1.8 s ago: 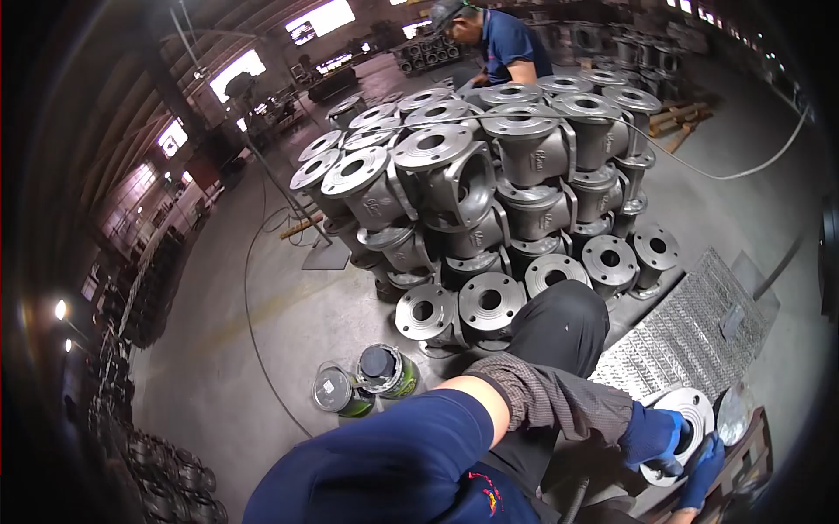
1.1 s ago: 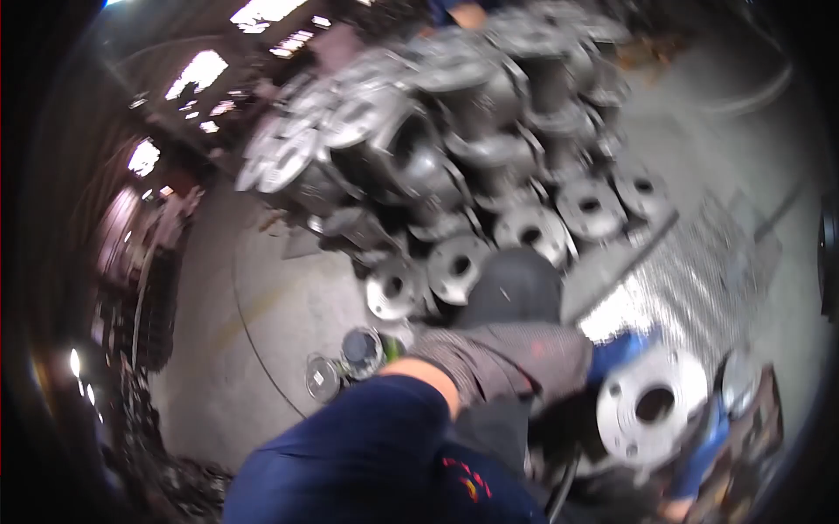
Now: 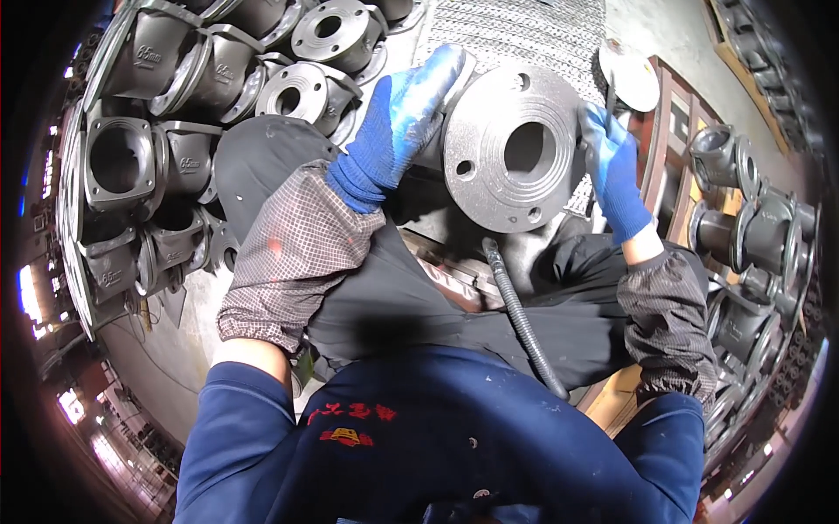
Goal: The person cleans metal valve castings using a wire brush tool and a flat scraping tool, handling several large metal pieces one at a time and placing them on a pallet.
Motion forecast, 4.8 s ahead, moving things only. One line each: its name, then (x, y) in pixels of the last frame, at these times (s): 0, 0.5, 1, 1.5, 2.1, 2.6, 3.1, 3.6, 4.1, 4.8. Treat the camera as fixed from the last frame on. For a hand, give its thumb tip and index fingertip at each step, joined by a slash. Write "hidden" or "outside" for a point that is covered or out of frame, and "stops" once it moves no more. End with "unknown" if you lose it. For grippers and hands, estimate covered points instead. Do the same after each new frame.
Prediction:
flanged metal valve casting: (505, 148) (513, 131) (492, 102) (485, 100) (500, 101) (522, 123) (799, 191) (776, 183) (776, 174) (776, 174)
flat metal scraper blade: (610, 118) (636, 154) (666, 208) (644, 173) (621, 137) (579, 102) (693, 195) (756, 283) (736, 231) (625, 83)
left hand: (442, 94)/(458, 54) (489, 71)/(437, 49) (438, 49)/(425, 46) (434, 52)/(422, 45) (463, 120)/(477, 104) (462, 108)/(474, 82) (780, 111)/(776, 123) (752, 149)/(741, 143) (709, 162)/(691, 154) (192, 110)/(193, 106)
right hand: (582, 115)/(576, 106) (612, 119)/(612, 100) (559, 162)/(548, 136) (528, 131)/(520, 111) (619, 101)/(606, 93) (567, 100)/(555, 108) (814, 237)/(814, 221) (753, 275)/(757, 254) (739, 240)/(747, 214) (599, 71)/(585, 45)

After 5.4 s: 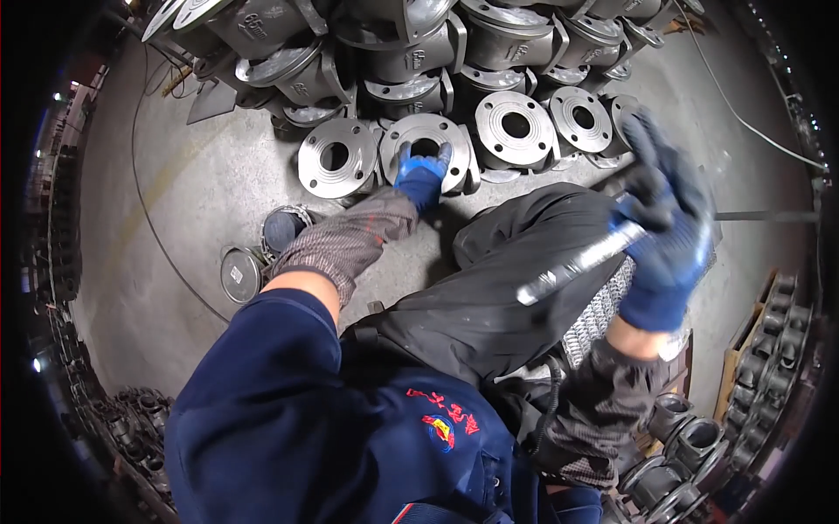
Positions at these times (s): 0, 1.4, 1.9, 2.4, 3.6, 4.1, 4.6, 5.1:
flanged metal valve casting: (426, 157) (420, 196) (612, 191) (664, 207) (635, 250) (629, 245) (621, 260) (624, 312)
flat metal scraper blade: (606, 249) hidden (670, 255) hidden (645, 395) (668, 356) (673, 344) (658, 362)
left hand: (436, 181)/(451, 146) (379, 174)/(390, 178) (629, 147)/(622, 150) (662, 164)/(655, 157) (630, 290)/(661, 279) (658, 176)/(650, 170) (671, 223)/(646, 214) (670, 298)/(656, 279)
right hand: (691, 167)/(657, 125) (482, 170)/(476, 170) (667, 238)/(664, 228) (692, 285)/(690, 278) (669, 385)/(648, 354) (693, 342)/(668, 331) (685, 338)/(674, 326) (677, 338)/(663, 326)

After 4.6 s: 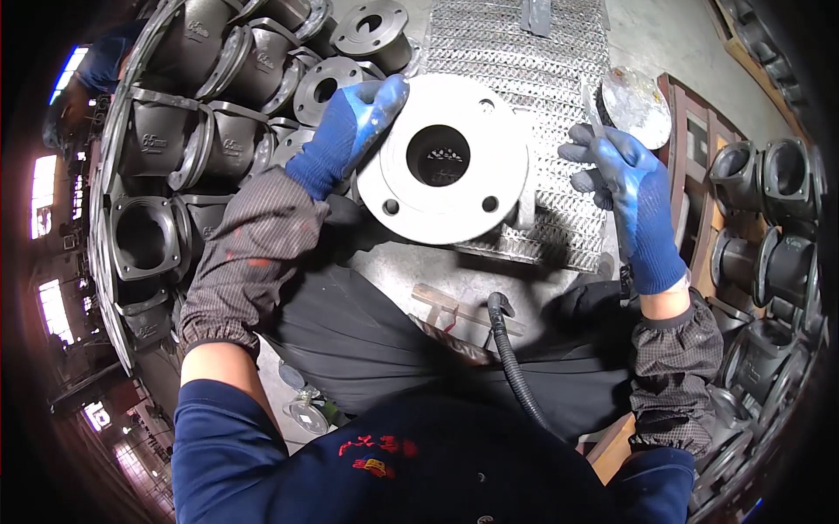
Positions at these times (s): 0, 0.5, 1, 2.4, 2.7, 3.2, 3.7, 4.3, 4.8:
flanged metal valve casting: (450, 160) (505, 201) (516, 222) (451, 214) (466, 215) (464, 214) (422, 227) (411, 220) (422, 189)
flat metal scraper blade: (604, 155) (610, 197) (625, 166) (530, 247) (638, 216) (577, 242) (531, 245) (514, 235) (525, 205)
left hand: (410, 81)/(410, 98) (490, 149)/(470, 144) (499, 211)/(478, 192) (466, 250)/(393, 172) (464, 245)/(390, 170) (413, 229)/(371, 162) (325, 202)/(352, 180) (330, 189)/(352, 175) (331, 178)/(356, 157)
right hand: (605, 133)/(585, 131) (589, 152)/(577, 146) (600, 155)/(594, 149) (516, 178)/(490, 187) (640, 164)/(607, 144) (561, 188)/(555, 212) (518, 197)/(500, 203) (495, 181)/(482, 194) (501, 122)/(484, 146)

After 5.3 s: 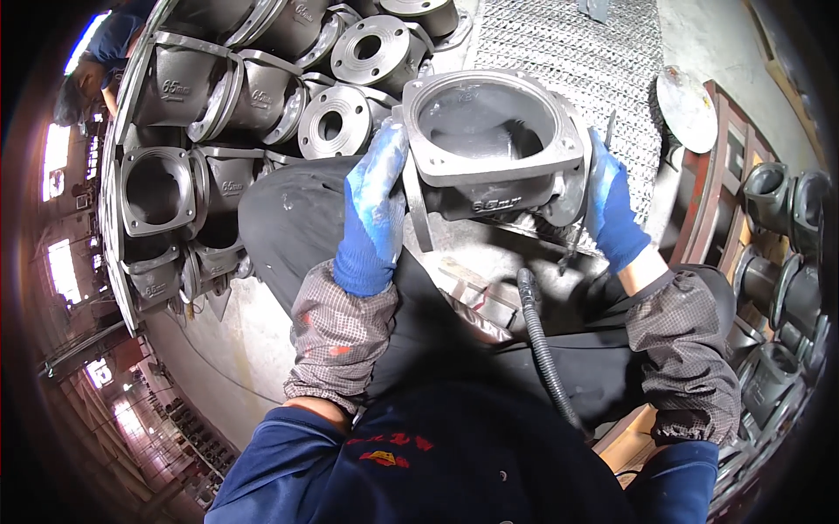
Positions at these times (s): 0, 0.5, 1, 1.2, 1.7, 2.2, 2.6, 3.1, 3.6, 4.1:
flanged metal valve casting: (492, 151) (518, 160) (497, 129) (489, 125) (474, 112) (501, 107) (516, 113) (502, 152) stops
flat metal scraper blade: (593, 190) (579, 221) (584, 191) (588, 195) (577, 183) (593, 185) (601, 199) (615, 207) (602, 241) hidden
rotary brush tool with flexible shaft: (539, 343) (539, 343) (539, 343) (539, 343) (539, 343) (539, 343) (539, 343) (539, 343) (539, 343) (566, 350)
left hand: (406, 170)/(409, 126) (467, 191)/(494, 147) (433, 96)/(426, 59) (422, 91)/(420, 59) (385, 63)/(413, 65) (447, 80)/(449, 44) (472, 80)/(465, 49) (439, 84)/(465, 71) (440, 77)/(462, 75) (451, 103)/(459, 67)
right hand: (591, 131)/(564, 134) (595, 153)/(570, 153) (593, 125)/(578, 148) (589, 135)/(565, 144) (585, 113)/(555, 125) (608, 111)/(583, 139) (606, 135)/(584, 159) (602, 159)/(586, 165) (592, 218)/(586, 226) (544, 304)/(548, 294)

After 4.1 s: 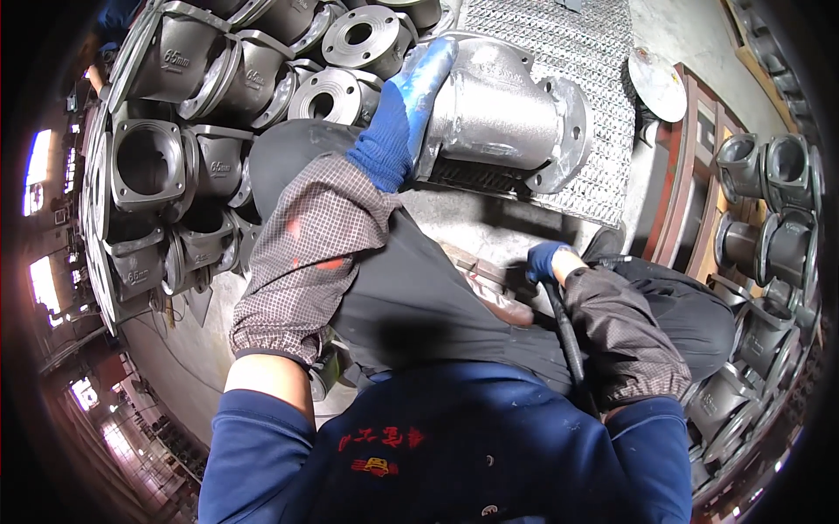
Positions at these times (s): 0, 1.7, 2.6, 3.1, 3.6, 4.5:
flanged metal valve casting: (501, 114) (504, 115) (501, 117) (507, 119) (517, 120) (509, 105)
flat metal scraper blade: hidden (512, 220) (458, 245) (466, 230) (460, 248) (594, 150)
rotary brush tool with flexible shaft: (561, 321) (503, 267) (453, 254) (460, 257) (458, 262) (593, 267)
left hand: (452, 67)/(457, 40) (445, 74)/(466, 54) (436, 104)/(447, 76) (439, 83)/(453, 58) (443, 82)/(457, 60) (472, 58)/(450, 23)
right hand: (534, 278)/(536, 270) (477, 184)/(441, 197) (448, 164)/(396, 188) (454, 171)/(407, 192) (445, 182)/(399, 197) (554, 164)/(526, 175)

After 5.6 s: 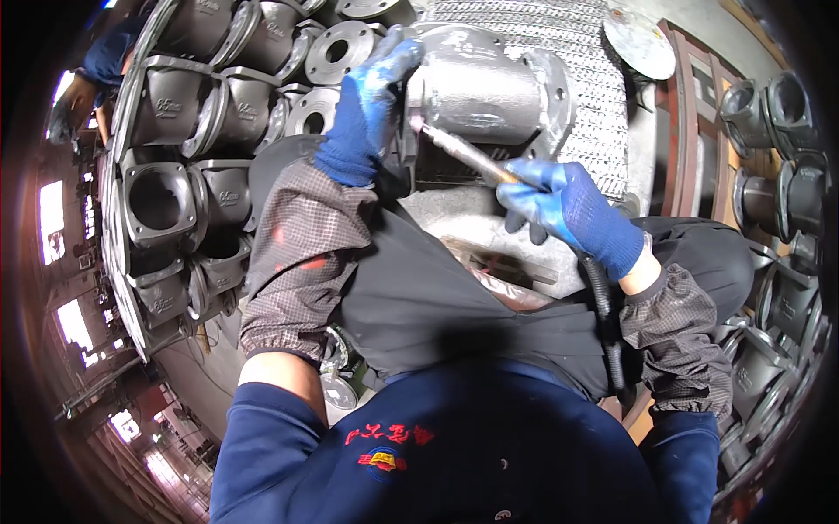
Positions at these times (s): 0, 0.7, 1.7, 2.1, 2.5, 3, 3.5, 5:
flanged metal valve casting: (482, 94) (448, 118) (499, 120) (496, 114) (495, 114) (500, 112) (499, 111) (491, 112)
flat metal scraper blade: hidden (555, 131) (595, 155) (599, 166) (555, 166) (477, 169) (473, 183) (652, 133)
rotary brush tool with flexible shaft: (557, 210) (554, 214) (602, 199) (598, 204) (561, 240) (464, 238) (452, 242) (443, 216)
left hand: (416, 76)/(427, 48) (365, 87)/(391, 82) (426, 53)/(452, 60) (411, 58)/(434, 61) (398, 73)/(423, 70) (404, 77)/(423, 68) (406, 89)/(425, 70) (353, 69)/(387, 79)
right hand: (507, 185)/(496, 172) (533, 105)/(523, 118) (601, 91)/(577, 92) (599, 104)/(581, 99) (542, 159)/(529, 157) (446, 165)/(437, 175) (441, 158)/(430, 172) (640, 61)/(611, 74)

